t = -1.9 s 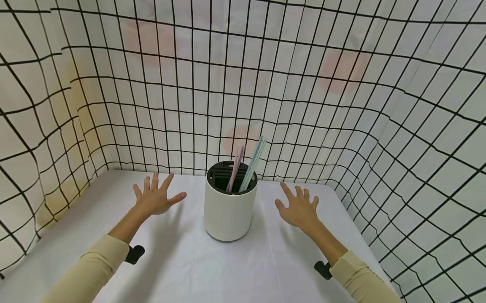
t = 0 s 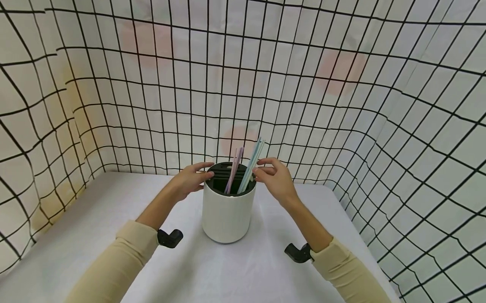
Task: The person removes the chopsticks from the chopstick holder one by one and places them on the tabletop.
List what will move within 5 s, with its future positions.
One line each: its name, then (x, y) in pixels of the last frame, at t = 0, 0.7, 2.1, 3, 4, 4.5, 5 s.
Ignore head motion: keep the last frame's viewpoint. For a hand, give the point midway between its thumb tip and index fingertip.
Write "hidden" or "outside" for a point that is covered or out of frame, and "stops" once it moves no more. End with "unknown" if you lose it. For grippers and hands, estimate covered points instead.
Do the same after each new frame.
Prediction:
pale green chopstick: (252, 168) (251, 168) (263, 153) (301, 163) (331, 219) (336, 235) (335, 237)
right hand: (259, 166) (257, 171) (269, 148) (313, 140) (332, 198) (335, 218) (333, 223)

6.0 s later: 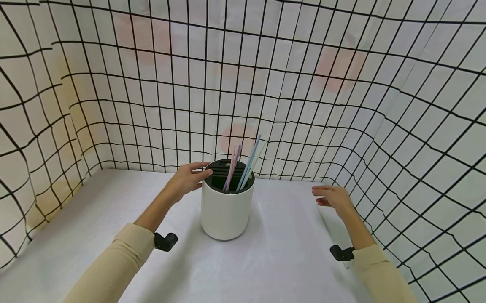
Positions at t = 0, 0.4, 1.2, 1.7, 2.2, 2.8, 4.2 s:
pale green chopstick: (254, 165) (254, 165) (254, 165) (254, 165) (254, 164) (262, 153) (312, 170)
right hand: (317, 189) (289, 165) (259, 163) (256, 167) (257, 165) (270, 144) (319, 151)

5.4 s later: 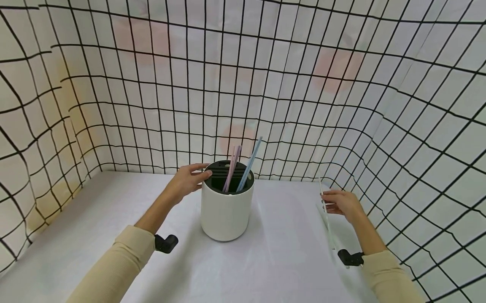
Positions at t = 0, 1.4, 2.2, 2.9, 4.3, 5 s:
pale green chopstick: (327, 222) (327, 233) (327, 235) (324, 232) stops
right hand: (325, 194) (325, 219) (326, 220) (314, 193) (255, 166) (253, 167)

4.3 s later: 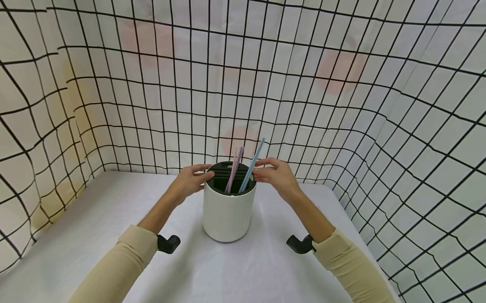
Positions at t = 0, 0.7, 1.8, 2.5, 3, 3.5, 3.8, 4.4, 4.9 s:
light blue chopstick: (253, 165) (253, 166) (277, 142) (302, 160) (310, 177) (315, 202) (320, 218) (324, 233) (323, 235)
right hand: (257, 167) (255, 168) (283, 135) (308, 143) (314, 164) (319, 189) (320, 200) (323, 217) (323, 221)

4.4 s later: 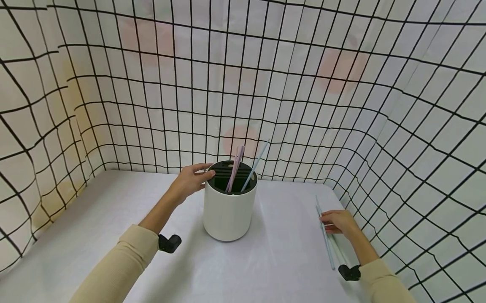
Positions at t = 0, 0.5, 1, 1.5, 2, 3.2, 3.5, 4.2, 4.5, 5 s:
light blue chopstick: (255, 165) (255, 165) (255, 165) (255, 165) (255, 165) (255, 165) (255, 165) (255, 166) (257, 163) (264, 156)
right hand: (324, 217) (324, 220) (324, 221) (324, 222) (320, 204) (269, 161) (262, 163) (257, 167) (258, 164) (269, 151)

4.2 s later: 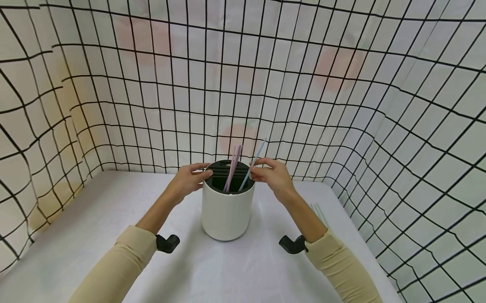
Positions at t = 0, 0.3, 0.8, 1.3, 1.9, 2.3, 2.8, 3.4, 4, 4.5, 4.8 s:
light blue chopstick: (253, 165) (254, 163) (262, 155) (288, 133) (306, 149) (310, 164) (316, 185) (323, 219) (321, 230) stops
right hand: (255, 166) (256, 163) (266, 150) (294, 125) (311, 136) (313, 151) (320, 169) (322, 197) (317, 215) stops

